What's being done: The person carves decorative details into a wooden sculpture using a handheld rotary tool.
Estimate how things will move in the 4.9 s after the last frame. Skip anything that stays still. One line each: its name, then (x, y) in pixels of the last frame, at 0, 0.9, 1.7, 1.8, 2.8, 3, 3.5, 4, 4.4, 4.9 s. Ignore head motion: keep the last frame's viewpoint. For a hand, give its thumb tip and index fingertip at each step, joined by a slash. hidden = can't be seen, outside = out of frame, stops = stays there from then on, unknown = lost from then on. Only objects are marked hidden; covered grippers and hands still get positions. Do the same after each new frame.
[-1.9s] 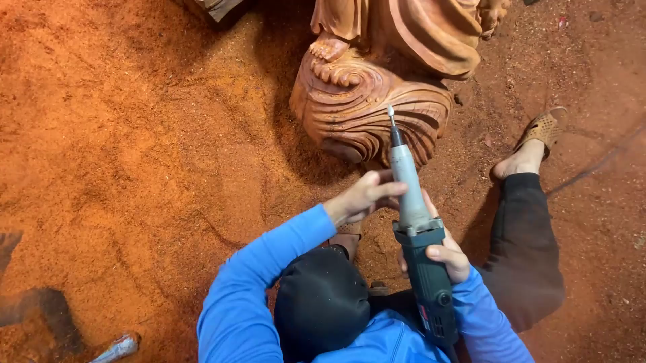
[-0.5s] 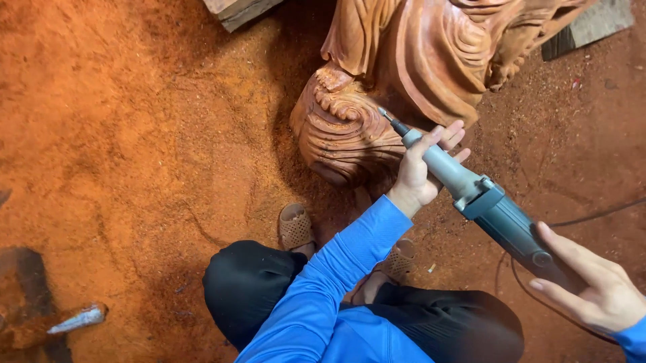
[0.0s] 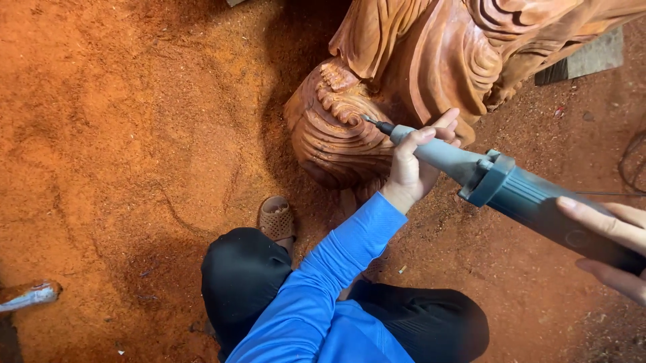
teal and gray rotary grinder: (492, 180) (489, 166) (497, 167) (492, 165) (504, 176) (497, 173) (496, 170) (499, 177) (498, 176) (498, 185)
left hand: (427, 133)/(448, 139) (418, 124)/(431, 133) (424, 125)/(438, 131) (421, 124)/(436, 130) (430, 123)/(445, 123) (420, 114)/(436, 124) (426, 117)/(435, 125) (428, 126)/(438, 132) (424, 129)/(434, 137) (426, 139)/(436, 145)
right hand: (586, 269)/(561, 204) (612, 257)/(568, 182) (616, 259)/(581, 180) (615, 257)/(574, 181) (610, 274)/(580, 190) (606, 282)/(583, 193) (605, 277)/(576, 190) (618, 277)/(580, 191) (621, 277)/(579, 192) (625, 287)/(583, 204)

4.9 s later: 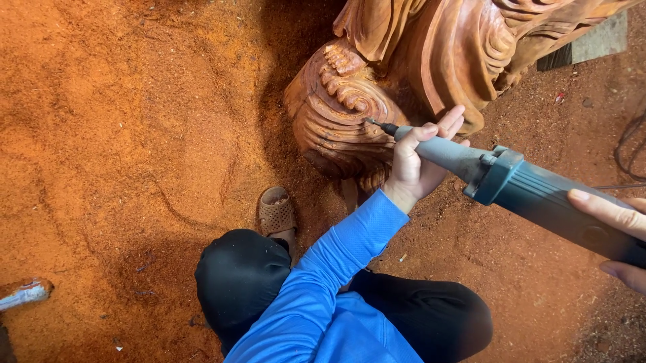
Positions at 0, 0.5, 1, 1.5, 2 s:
teal and gray rotary grinder: (498, 177) (501, 175) (483, 187) stops
left hand: (429, 131)/(438, 138) (437, 124)/(461, 115) (424, 137)/(445, 123) (428, 125)/(447, 116) (431, 128)/(447, 118)
right hand: (612, 274)/(577, 195) (604, 272)/(575, 193) (568, 275)/(546, 209) (561, 276)/(548, 208) (554, 271)/(541, 205)

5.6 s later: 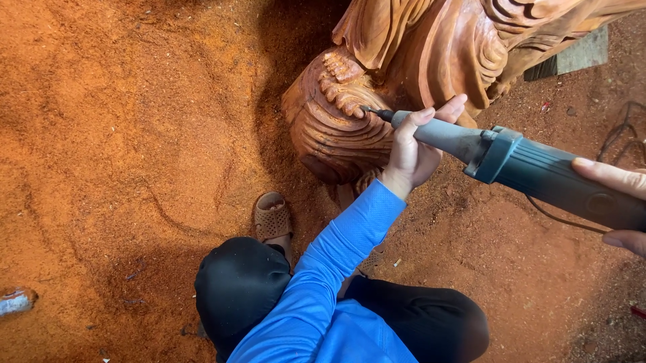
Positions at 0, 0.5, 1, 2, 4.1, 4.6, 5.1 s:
teal and gray rotary grinder: (499, 156) (503, 169) (500, 182) (497, 154) (501, 151) (503, 161) (493, 170)
left hand: (428, 108)/(453, 114) (434, 119)/(457, 122) (442, 131)/(461, 116) (432, 105)/(452, 112) (434, 104)/(455, 107) (439, 112)/(456, 117) (436, 124)/(452, 129)

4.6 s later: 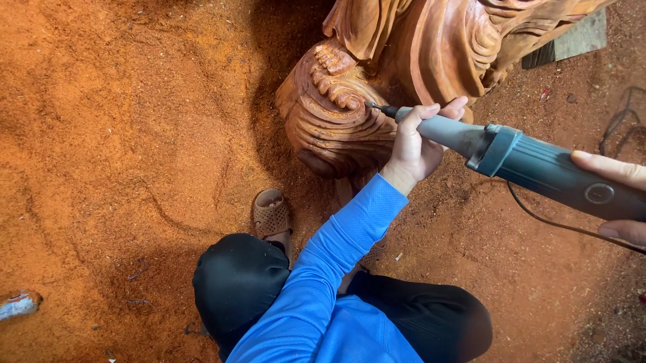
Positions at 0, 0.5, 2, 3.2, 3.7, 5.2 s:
teal and gray rotary grinder: (499, 152) (490, 161) (487, 166) (474, 278) (416, 292) (337, 234)
left hand: (432, 104)/(450, 109) (430, 117)/(447, 121) (433, 119)/(443, 119) (469, 202)/(475, 194) (439, 222)/(447, 219) (349, 171)/(356, 162)

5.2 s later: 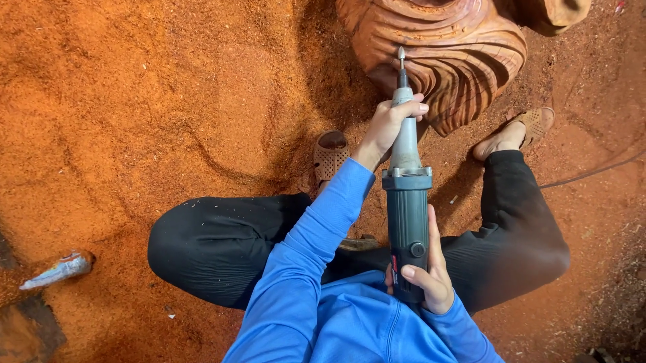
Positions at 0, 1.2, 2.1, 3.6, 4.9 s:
teal and gray rotary grinder: (407, 183) (390, 177) (397, 182) (416, 188) (492, 144)
left hand: (422, 108)/(423, 97) (400, 103)/(415, 96) (406, 108)/(419, 100) (421, 114)/(430, 114) (435, 81)/(449, 80)
right hand: (408, 273)/(432, 205) (387, 266)/(417, 201) (396, 273)/(424, 205) (413, 254)/(441, 202) (554, 230)/(540, 148)

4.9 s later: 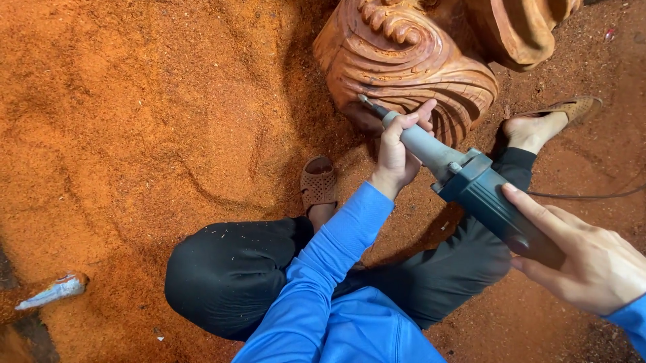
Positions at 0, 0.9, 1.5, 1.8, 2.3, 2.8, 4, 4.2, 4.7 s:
teal and gray rotary grinder: (465, 178) (477, 177) (492, 180) (480, 194) (447, 177) (458, 175) (475, 175) (478, 175) (482, 175)
left hand: (410, 119)/(425, 117) (419, 117)/(435, 100) (439, 119)/(447, 112) (433, 122)/(439, 121) (397, 116)/(402, 122) (405, 115)/(410, 118) (419, 112)/(436, 98) (422, 113)/(438, 100) (427, 114)/(440, 100)
right hand: (526, 264)/(510, 184) (546, 264)/(527, 179) (557, 268)/(546, 182) (535, 282)/(529, 202) (497, 263)/(486, 186) (517, 263)/(501, 185) (542, 264)/(524, 181) (545, 263)/(526, 179) (551, 260)/(530, 178)

